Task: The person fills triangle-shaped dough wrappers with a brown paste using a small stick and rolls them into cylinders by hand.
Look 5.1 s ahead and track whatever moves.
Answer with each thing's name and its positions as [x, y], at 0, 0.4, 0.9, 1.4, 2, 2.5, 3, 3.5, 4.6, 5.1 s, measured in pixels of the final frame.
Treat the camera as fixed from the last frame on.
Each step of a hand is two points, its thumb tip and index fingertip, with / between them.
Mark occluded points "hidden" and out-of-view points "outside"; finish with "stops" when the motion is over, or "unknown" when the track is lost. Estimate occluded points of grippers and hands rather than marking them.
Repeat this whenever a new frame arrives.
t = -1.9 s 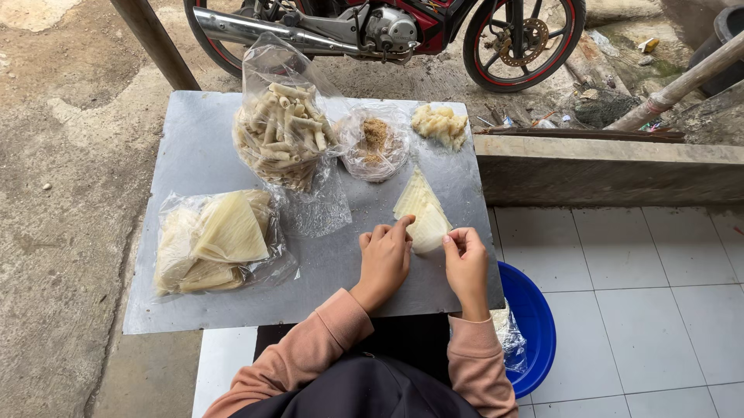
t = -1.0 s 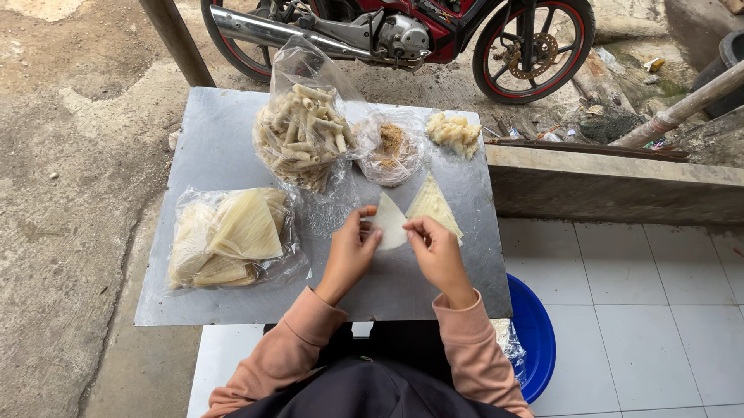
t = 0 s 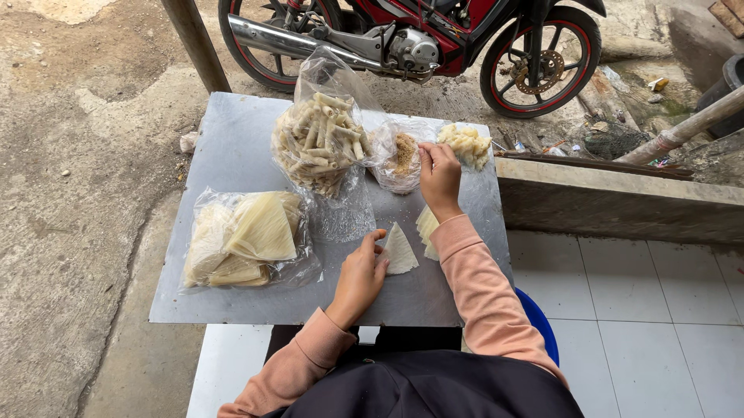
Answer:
small clear plastic scoop stick: [412, 144] [422, 151] [434, 215] [411, 258] [441, 202] [418, 172] stops
left hand: [387, 261]/[381, 233] [381, 261]/[373, 234] [379, 261]/[370, 233] [376, 258]/[367, 231] [381, 262]/[370, 230] [386, 260]/[375, 229] [389, 260]/[377, 227] [389, 261]/[379, 229] [388, 257]/[395, 243] [384, 254]/[390, 238]
right hand: [423, 148]/[422, 144] [441, 149]/[435, 146] [466, 221]/[458, 216] [434, 260]/[428, 255] [468, 209]/[463, 204] [416, 250]/[425, 242] [409, 262]/[413, 261] [398, 268]/[395, 259] [400, 260]/[400, 258] [396, 260]/[399, 253]

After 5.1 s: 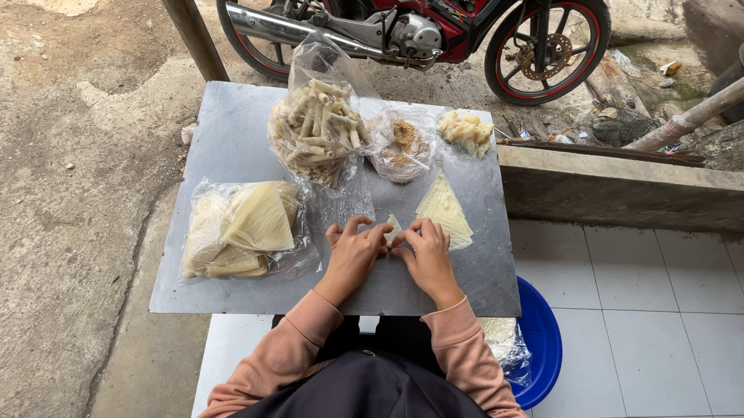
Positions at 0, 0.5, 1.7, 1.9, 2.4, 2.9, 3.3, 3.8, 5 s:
triangular dough wrapper: [393, 232] [389, 232] [387, 234] [389, 228] [404, 185] hidden hidden hidden hidden
left hand: [382, 245]/[388, 229] [383, 239]/[386, 221] [382, 226]/[369, 195] [381, 211]/[373, 181] [404, 191]/[402, 170] [362, 165]/[359, 117] [326, 120]/[326, 102] [398, 212]/[397, 186] [402, 227]/[405, 216]
right hand: [394, 251]/[397, 244] [392, 243]/[397, 237] [390, 223]/[401, 217] [390, 206]/[403, 205] [427, 248]/[434, 241] [451, 228]/[452, 226] [432, 243]/[439, 242] [433, 244]/[442, 239] [432, 220]/[430, 214]

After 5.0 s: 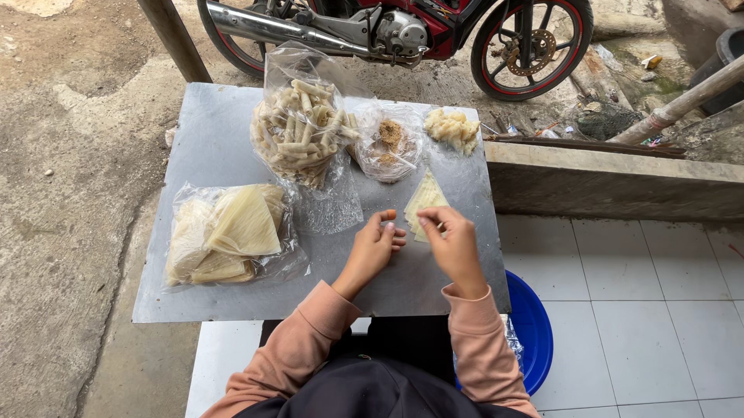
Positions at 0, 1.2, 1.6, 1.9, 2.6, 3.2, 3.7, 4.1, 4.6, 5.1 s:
triangular dough wrapper: [425, 217] [393, 248] [393, 248] [393, 248] [393, 248] [393, 251] [392, 248] [388, 245] [389, 243] [386, 237]
small clear plastic scoop stick: [403, 160] [406, 142] [422, 151] [424, 227] [419, 256] [407, 157] stops
left hand: [393, 225]/[395, 214] [375, 255]/[369, 226] [373, 256]/[366, 226] [372, 258]/[365, 228] [376, 260]/[367, 229] [380, 261]/[375, 233] [384, 258]/[378, 230] [383, 257]/[377, 230] [381, 263]/[387, 244] [385, 249]/[380, 225]
right hand: [422, 218]/[420, 211] [425, 132]/[416, 132] [451, 145]/[441, 144] [460, 226]/[448, 224] [451, 256]/[442, 256] [416, 188]/[430, 168] [411, 258]/[415, 257] [391, 265]/[392, 255] [387, 271]/[391, 258] [390, 250]/[398, 244]

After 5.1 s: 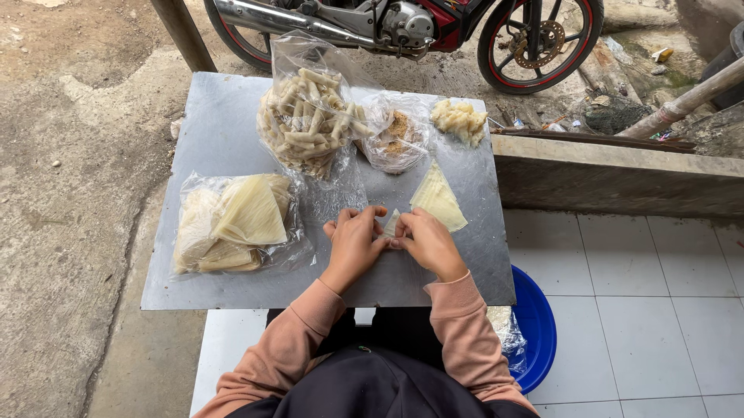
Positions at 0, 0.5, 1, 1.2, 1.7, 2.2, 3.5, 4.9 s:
left hand: [390, 241]/[385, 217] [393, 240]/[387, 222] [392, 236]/[390, 223] [393, 233]/[391, 220] [393, 244]/[388, 227] [389, 194]/[380, 162] [297, 72]/[295, 43] [395, 206]/[392, 196]
right hand: [395, 243]/[403, 236] [398, 239]/[404, 237] [400, 238]/[404, 237] [399, 235]/[402, 232] [403, 244]/[408, 240] [395, 191]/[406, 189] [388, 34]/[382, 46] [414, 208]/[411, 203]

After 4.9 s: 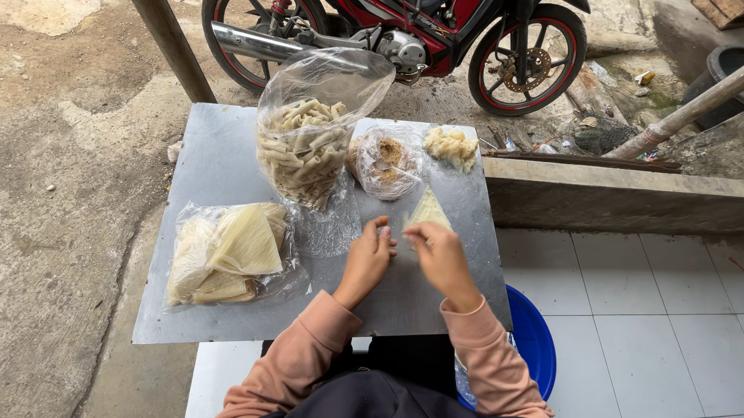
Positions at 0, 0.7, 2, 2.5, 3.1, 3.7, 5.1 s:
triangular dough wrapper: [416, 228] [397, 250] [397, 250] [397, 250] [396, 249] [402, 247] [395, 238]
small clear plastic scoop stick: hidden [413, 154] [417, 251] [428, 251] hidden hidden hidden
left hand: [390, 231]/[386, 220] [377, 257]/[371, 232] [375, 258]/[366, 231] [378, 256]/[370, 231] [387, 258]/[380, 231] [396, 260]/[393, 229] [386, 256]/[394, 239]
right hand: [409, 234]/[406, 229] [426, 150]/[421, 145] [443, 249]/[433, 248] [459, 251]/[450, 249] [423, 209]/[429, 198] [414, 259]/[417, 256] [399, 257]/[402, 255]

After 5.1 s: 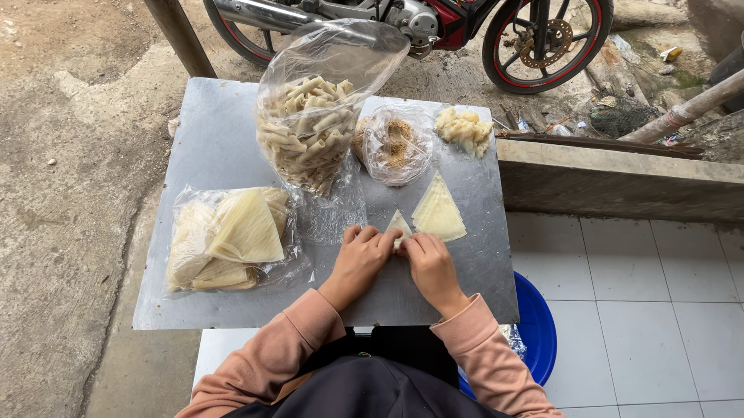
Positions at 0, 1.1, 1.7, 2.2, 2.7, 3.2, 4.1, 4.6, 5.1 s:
triangular dough wrapper: hidden hidden hidden [437, 209] [437, 213] [400, 239] [401, 246] stops
small clear plastic scoop stick: hidden hidden hidden hidden hidden hidden [405, 134] [421, 138] [423, 236]
left hand: [389, 250]/[397, 232] [388, 241]/[394, 221] [389, 217]/[376, 184] [402, 222]/[404, 198] [324, 69]/[323, 41] [381, 222]/[379, 197] [380, 258]/[375, 230] stops
right hand: [402, 251]/[405, 249] [402, 245]/[404, 238] [398, 214]/[411, 206] [423, 243]/[437, 230] [457, 216]/[458, 216] [380, 265]/[383, 256] [419, 122]/[411, 124] [455, 128]/[444, 132] [455, 225]/[442, 228]

